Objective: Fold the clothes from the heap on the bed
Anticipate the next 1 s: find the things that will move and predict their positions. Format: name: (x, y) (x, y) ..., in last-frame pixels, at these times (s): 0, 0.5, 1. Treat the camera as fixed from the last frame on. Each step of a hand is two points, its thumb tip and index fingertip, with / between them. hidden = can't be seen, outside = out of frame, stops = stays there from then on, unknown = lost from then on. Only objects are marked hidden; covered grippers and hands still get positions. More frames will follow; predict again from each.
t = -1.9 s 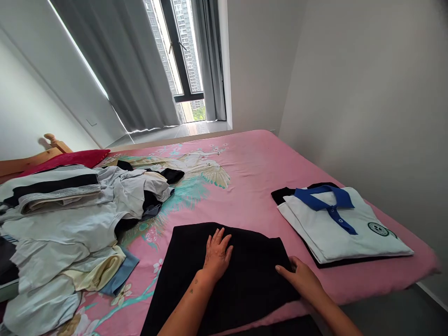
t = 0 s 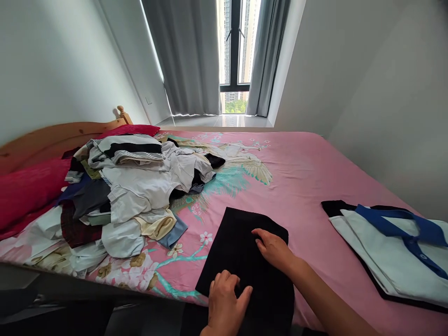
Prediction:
left hand: (244, 285)/(240, 287) (240, 278)/(238, 265) (220, 262)/(223, 252)

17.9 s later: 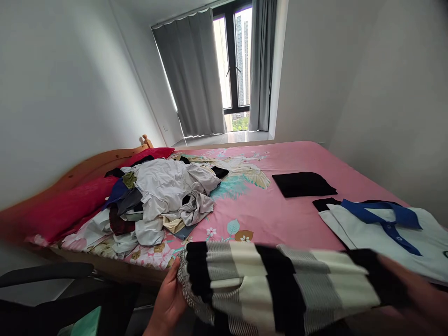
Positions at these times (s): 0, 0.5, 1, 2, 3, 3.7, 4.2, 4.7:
black and cream striped shorts: (280, 285) (290, 269) (294, 269) (281, 264) (273, 236) (271, 234) (263, 215) (263, 237)
left hand: (189, 257)/(197, 256) (234, 257)/(252, 240) (255, 297)/(250, 292) (214, 243)/(226, 236) (212, 204)/(215, 196) (215, 182)/(219, 174) (234, 259)/(239, 245) (244, 292)/(245, 273)

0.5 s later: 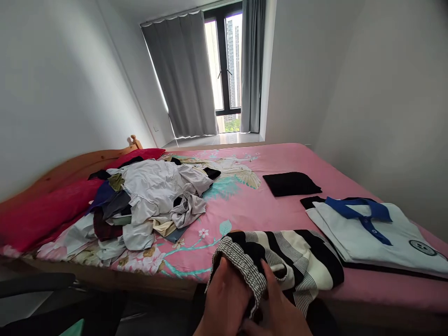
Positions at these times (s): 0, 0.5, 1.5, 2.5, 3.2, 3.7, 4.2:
black and cream striped shorts: (280, 264) (285, 264) (271, 260) (264, 233) (262, 231) (255, 214) (255, 236)
left hand: (227, 256)/(244, 239) (247, 295)/(243, 290) (207, 243)/(219, 236) (204, 204)/(207, 196) (208, 182)/(212, 175) (228, 258)/(232, 245) (238, 292)/(239, 272)
right hand: (253, 318)/(260, 261) (283, 295)/(265, 257) (316, 224)/(300, 216) (314, 188)/(300, 176) (319, 169)/(301, 151) (316, 252)/(298, 234) (307, 286)/(301, 268)

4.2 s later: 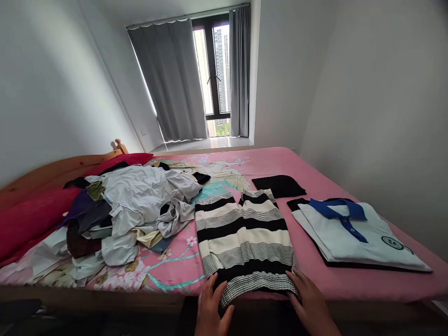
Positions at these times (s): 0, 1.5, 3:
black and cream striped shorts: (243, 243) (242, 246) (249, 306)
left hand: (225, 304)/(226, 283) (212, 307)/(223, 288) (171, 264)/(183, 262)
right hand: (293, 291)/(287, 273) (292, 298)/(276, 283) (316, 246)/(300, 242)

